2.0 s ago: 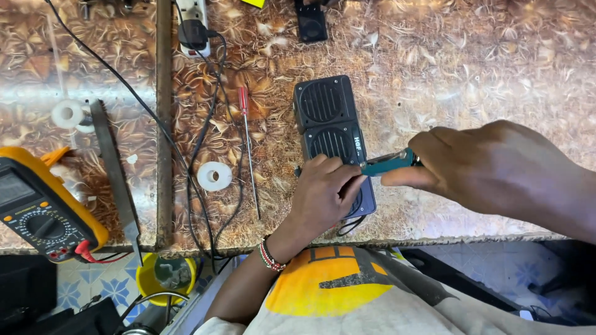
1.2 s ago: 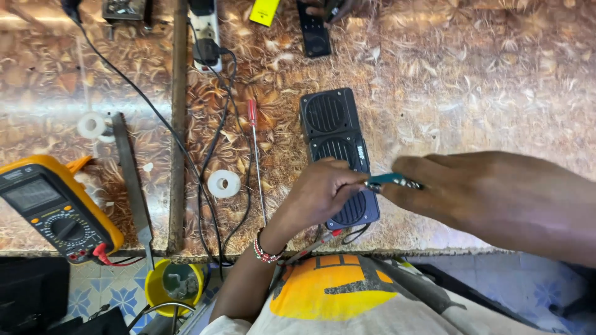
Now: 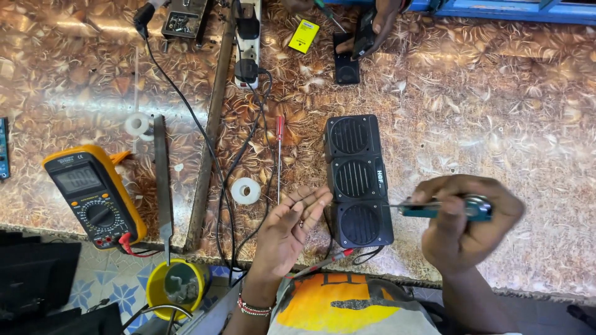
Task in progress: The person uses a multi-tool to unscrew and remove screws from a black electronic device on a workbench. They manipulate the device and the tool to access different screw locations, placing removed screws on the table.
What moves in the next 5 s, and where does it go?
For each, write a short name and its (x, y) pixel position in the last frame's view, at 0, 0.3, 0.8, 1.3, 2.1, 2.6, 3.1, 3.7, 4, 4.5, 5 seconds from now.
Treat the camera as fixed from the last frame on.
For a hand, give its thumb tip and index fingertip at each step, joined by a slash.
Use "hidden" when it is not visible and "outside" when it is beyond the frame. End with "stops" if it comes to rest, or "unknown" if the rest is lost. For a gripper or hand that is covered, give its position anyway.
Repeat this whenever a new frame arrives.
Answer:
teal folding multi-tool: (449, 209) (365, 238) (364, 242) (360, 242) (370, 213) (352, 229) (359, 233) (371, 224) (403, 209) (442, 221) (406, 217)
left hand: (298, 208)/(312, 188) (321, 214)/(337, 197) (328, 219)/(355, 209) (326, 221)/(352, 211) (328, 222)/(328, 217) (334, 211)/(330, 206) (332, 211)/(335, 205) (331, 208)/(334, 201) (340, 212)/(339, 202) (341, 212)/(341, 208) (341, 214)/(342, 207)
right hand: (449, 200)/(464, 193) (342, 233)/(342, 215) (339, 235)/(337, 215) (336, 236)/(332, 218) (355, 201)/(354, 197) (348, 213)/(342, 206) (347, 217)/(347, 217) (352, 213)/(345, 208) (389, 212)/(383, 194) (435, 233)/(461, 218) (408, 238)/(408, 210)

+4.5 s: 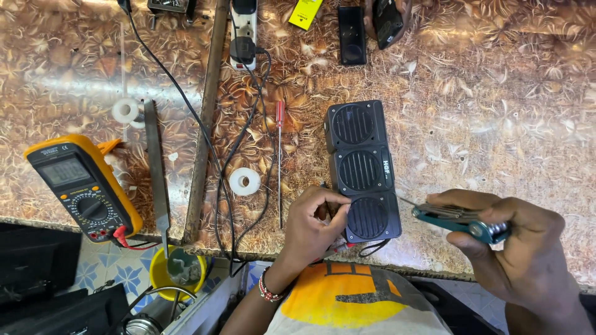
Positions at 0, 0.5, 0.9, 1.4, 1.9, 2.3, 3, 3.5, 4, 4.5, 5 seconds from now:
teal folding multi-tool: (460, 221) (421, 218) (407, 212) (398, 212) (374, 207) (367, 204) (360, 204) (371, 207) (374, 214) (375, 217) (378, 210)
right hand: (452, 234)/(481, 219) (423, 240)/(424, 210) (412, 228)/(414, 199) (404, 229)/(403, 202) (355, 223)/(377, 200) (437, 227)/(366, 210) (382, 235)/(364, 211) (365, 226)/(409, 212) (399, 244)/(395, 215) (397, 250)/(397, 220) (428, 249)/(372, 218)

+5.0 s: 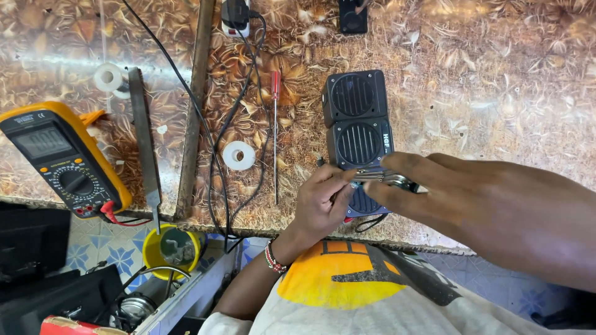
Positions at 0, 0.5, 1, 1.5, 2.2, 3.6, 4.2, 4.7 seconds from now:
teal folding multi-tool: (384, 178) (379, 183) (379, 193) (377, 183) (385, 178) (378, 184) (371, 185) (372, 191)
left hand: (353, 184)/(357, 174) (360, 186)/(358, 170) (354, 183)/(357, 167) (352, 182)/(356, 166) (357, 183)/(360, 164) (368, 199)/(351, 152) (324, 212)/(328, 173) (329, 196)/(330, 177)
right hand: (434, 217)/(378, 185) (372, 208)/(423, 189) (413, 241)/(391, 188) (406, 227)/(390, 177) (390, 207)/(457, 192) (406, 202)/(375, 182) (389, 205)/(381, 180) (417, 209)/(382, 193)

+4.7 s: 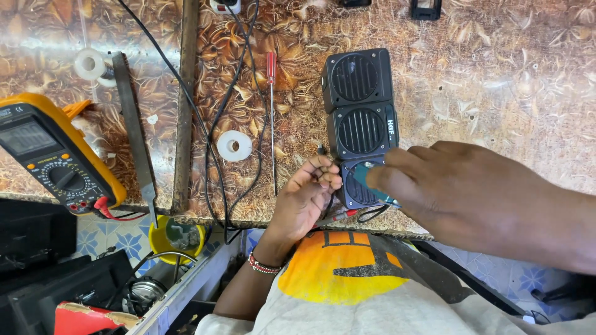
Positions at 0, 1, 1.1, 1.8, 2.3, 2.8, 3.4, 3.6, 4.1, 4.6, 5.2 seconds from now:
teal folding multi-tool: (374, 182) (366, 185) (370, 195) (408, 173) (421, 170) (357, 190) (352, 195) (347, 203) (409, 84) (382, 97) (532, 27)
left hand: (329, 185)/(330, 165) (329, 192)/(330, 167) (330, 190)/(329, 165) (315, 186)/(309, 157) (313, 173)/(325, 165) (334, 193)/(335, 177) (330, 181)/(342, 170) (331, 179)/(351, 170) (335, 174)/(340, 158) (333, 170)/(342, 161) (384, 98)/(375, 74)
right hand: (422, 201)/(385, 185) (390, 196)/(385, 189) (366, 198)/(385, 189) (356, 168)/(358, 160) (385, 187)/(373, 189) (339, 201)/(339, 183) (345, 199)/(349, 173) (346, 200)/(344, 179) (395, 99)/(402, 91) (384, 108)/(383, 88) (504, 42)/(502, 29)

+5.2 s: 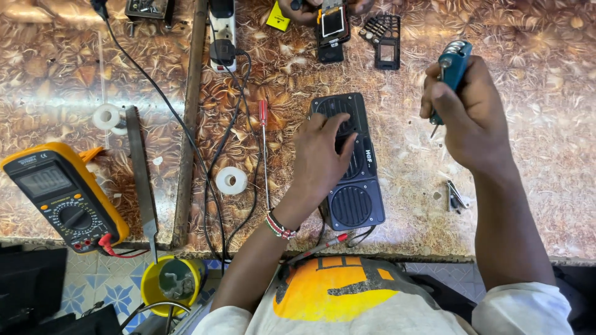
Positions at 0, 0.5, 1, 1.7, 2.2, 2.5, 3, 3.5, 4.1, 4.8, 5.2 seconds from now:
teal folding multi-tool: (450, 76) (476, 96) (532, 140) (528, 132) (402, 158) (370, 185) (365, 219) (372, 194) (381, 164) (377, 166) (373, 164)
left hand: (354, 134)/(345, 115) (357, 130)/(349, 114) (361, 126)/(353, 112) (357, 128)/(350, 112) (352, 139)/(353, 125) (353, 183)/(353, 166) (338, 205)/(340, 200) (338, 191)/(339, 198) (336, 185)/(337, 186) (341, 181)/(341, 178) (335, 177)/(303, 148)
right hand: (432, 87)/(431, 78) (458, 100)/(461, 108) (516, 143)/(527, 149) (520, 136)/(531, 152) (392, 164)/(390, 152) (360, 187)/(357, 170) (354, 211)/(349, 191) (350, 180)/(355, 170) (368, 153)/(361, 152) (367, 153)/(361, 155) (368, 167)/(368, 147)

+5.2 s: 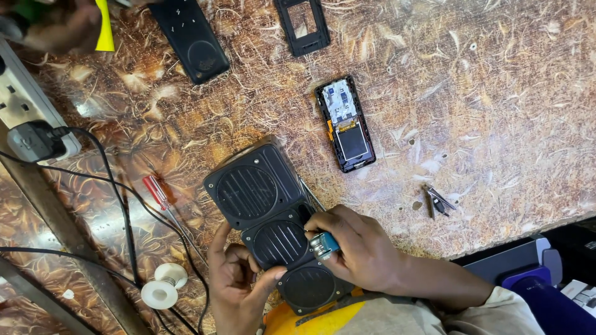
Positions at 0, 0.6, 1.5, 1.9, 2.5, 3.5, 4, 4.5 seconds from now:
teal folding multi-tool: (324, 245) (338, 231) (310, 226) (312, 220) (346, 243) outside outside outside
black three-grille portable speaker: (277, 237) (285, 251) (297, 275) (302, 271) (302, 269) (296, 260) stops
left hand: (282, 264)/(232, 227) (279, 285)/(240, 230) (294, 256)/(281, 239) (299, 247)/(292, 234) (303, 238)/(297, 233) (302, 222)/(294, 221) (291, 239)/(291, 225) (292, 239)/(290, 221)
right hand: (320, 242)/(311, 223) (322, 229)/(318, 215) (294, 237)/(291, 222) (299, 231)/(295, 218) (335, 270)/(318, 232) outside outside outside/(313, 316)

